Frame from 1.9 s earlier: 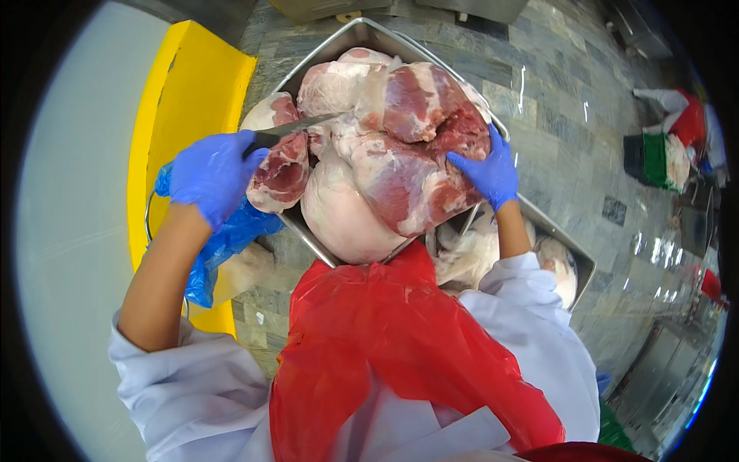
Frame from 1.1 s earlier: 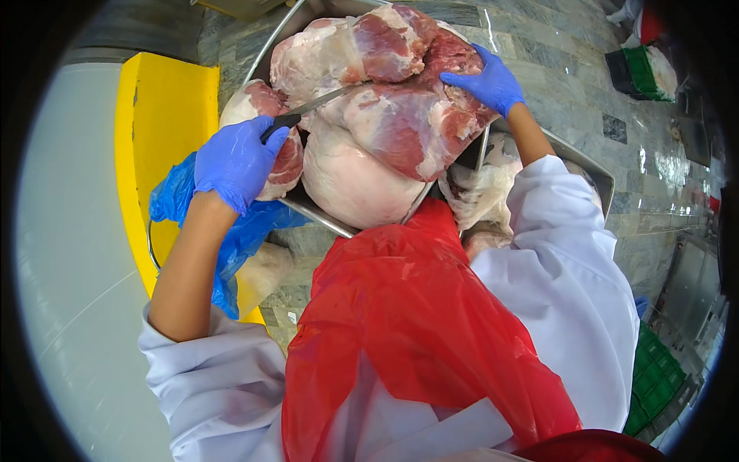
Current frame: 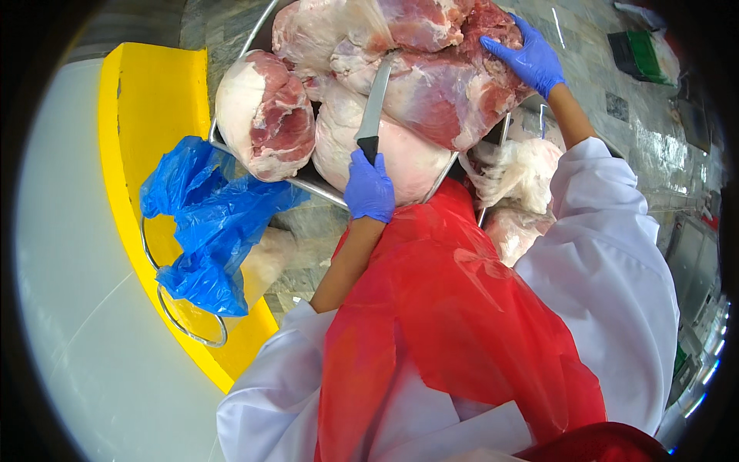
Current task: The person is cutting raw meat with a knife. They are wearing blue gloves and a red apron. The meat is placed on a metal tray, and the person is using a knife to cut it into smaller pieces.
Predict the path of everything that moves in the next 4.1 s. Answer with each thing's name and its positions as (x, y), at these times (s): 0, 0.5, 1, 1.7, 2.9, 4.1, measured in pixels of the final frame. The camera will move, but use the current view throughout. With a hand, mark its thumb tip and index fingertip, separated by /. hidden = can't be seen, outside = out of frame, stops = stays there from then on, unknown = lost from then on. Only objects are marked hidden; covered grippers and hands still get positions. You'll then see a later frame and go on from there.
black-handled knife: (371, 122) (406, 114) (331, 152) (347, 164) (373, 120) (412, 118)
large red cut of pork: (421, 66) (421, 66) (421, 66) (409, 69) (410, 69) (411, 55)
left hand: (380, 155)/(362, 155) (442, 166)/(427, 147) (332, 203)/(314, 187) (349, 216)/(335, 202) (384, 162)/(363, 165) (440, 154)/(420, 156)
right hand: (483, 40)/(505, 13) (481, 37)/(504, 15) (468, 21)/outside (364, 38)/(371, 42) outside outside

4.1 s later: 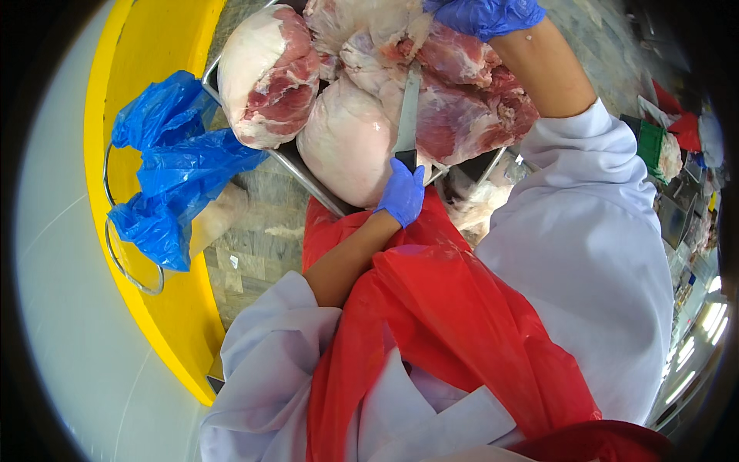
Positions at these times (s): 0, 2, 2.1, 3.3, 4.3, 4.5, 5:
black-handled knife: (408, 129) (323, 95) (326, 98) (290, 23) (328, 70) (333, 80) (335, 87)
left hand: (421, 172)/(401, 167) (304, 133)/(294, 110) (308, 139)/(298, 116) (248, 44)/(269, 17) (306, 97)/(302, 89) (311, 110)/(307, 98) (313, 119)/(311, 106)
right hand: outside (505, 92)/(548, 88) (506, 91)/(549, 88) (510, 87)/(545, 84) stops

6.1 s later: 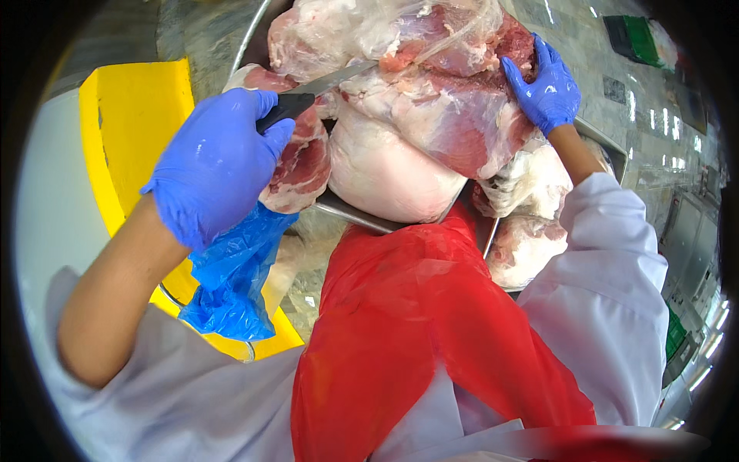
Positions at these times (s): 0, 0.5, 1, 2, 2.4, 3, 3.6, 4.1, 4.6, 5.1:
black-handled knife: (306, 92) (355, 138) (376, 139) (379, 137) (365, 146) (378, 139) (336, 199) (341, 177) (302, 167) (305, 172)
large red cut of pork: (425, 81) (425, 81) (425, 81) (425, 81) (425, 81) (423, 79) (434, 74) (457, 90) (442, 76) (452, 77)
left hand: (290, 127)/(277, 95) (364, 187)/(333, 159) (392, 181)/(361, 162) (398, 176)/(355, 159) (379, 190)/(334, 168) (396, 180)/(366, 154) (357, 246)/(327, 222) (357, 230)/(325, 203) (328, 216)/(298, 193) (325, 220)/(299, 200)
right hand: (505, 60)/(538, 36) (504, 65)/(543, 38) (501, 64)/(539, 36) (501, 65)/(540, 35) (496, 62)/(534, 33) (383, 22)/outside (351, 26)/(367, 25) (422, 65)/(435, 72) (370, 45)/(392, 4) (382, 25)/(397, 22)

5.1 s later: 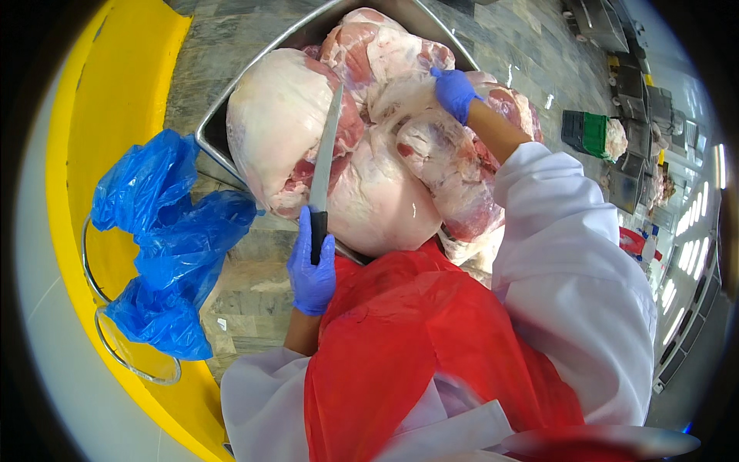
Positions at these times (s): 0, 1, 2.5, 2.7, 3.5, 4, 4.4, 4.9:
black-handled knife: (322, 182) (310, 170) (411, 185) (420, 175) (377, 173) (393, 167) (420, 178) (439, 182)
left hand: (328, 238)/(305, 209) (329, 243)/(296, 208) (413, 234)/(377, 212) (422, 218)/(387, 197) (380, 207)/(356, 192) (386, 205)/(361, 194) (420, 212)/(397, 204) (457, 210)/(435, 207)
right hand: (426, 78)/(433, 81) (447, 14)/(446, 9) (526, 135)/(524, 116) (528, 139)/(524, 121) (524, 140)/(527, 120) (523, 131)/(523, 111) stops

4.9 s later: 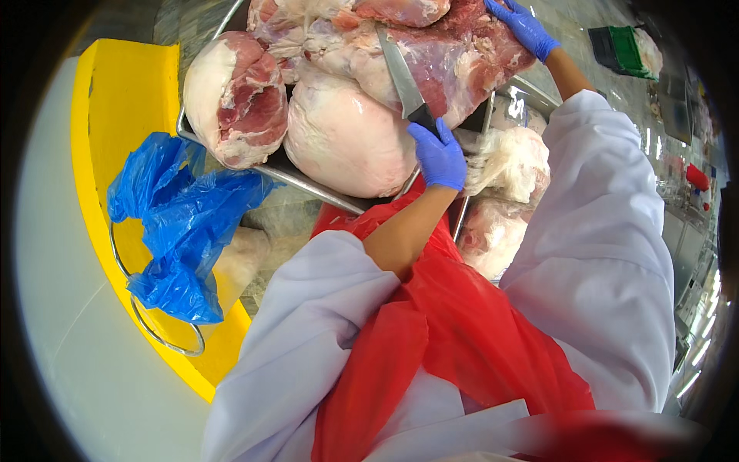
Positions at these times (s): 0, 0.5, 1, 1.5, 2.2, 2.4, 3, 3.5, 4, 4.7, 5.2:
black-handled knife: (408, 92) (439, 81) (415, 120) (456, 69) (400, 66) (439, 75) (448, 67) (458, 59) (461, 58) (471, 46) (468, 49)
left hand: (439, 119)/(417, 123) (480, 97)/(452, 106) (440, 132)/(444, 150) (490, 71)/(494, 77) (407, 60)/(422, 79) (470, 74)/(476, 89) (479, 63)/(469, 69) (496, 48)/(497, 61) (499, 62)/(503, 81) (577, 83)/(550, 73) (600, 109)/(566, 96)
right hand: (483, 3)/outside (483, 1)/outside (483, 2)/(474, 5) (488, 11)/(486, 7) (499, 12)/(480, 6) (502, 16)/(485, 9) (500, 14)/(485, 1) (492, 13)/(476, 6) (543, 65)/(530, 68) (541, 19)/(538, 45) (551, 37)/(556, 60)

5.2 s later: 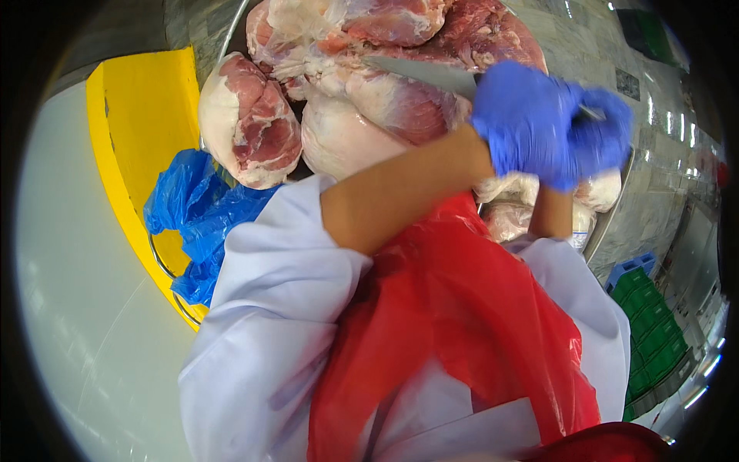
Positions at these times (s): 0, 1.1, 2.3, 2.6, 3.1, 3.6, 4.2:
black-handled knife: (462, 81) (425, 83) (392, 124) (468, 78) (388, 102) (265, 183) (279, 180)
large red cut of pork: (390, 55) (390, 55) (390, 55) (390, 55) (390, 55) (399, 73) (388, 70)
left hand: (605, 155)/(573, 128) (505, 180)/(498, 147) (445, 224)/(426, 195) (567, 130)/(540, 118) (481, 199)/(453, 172) (353, 261)/(327, 224) (372, 276)/(340, 233)
right hand: (557, 63)/(563, 89) (490, 145)/(510, 136) (565, 159)/(570, 148) (583, 182)/(591, 176) (534, 124)/(544, 110) (364, 44)/(349, 40) (343, 41)/(362, 35)

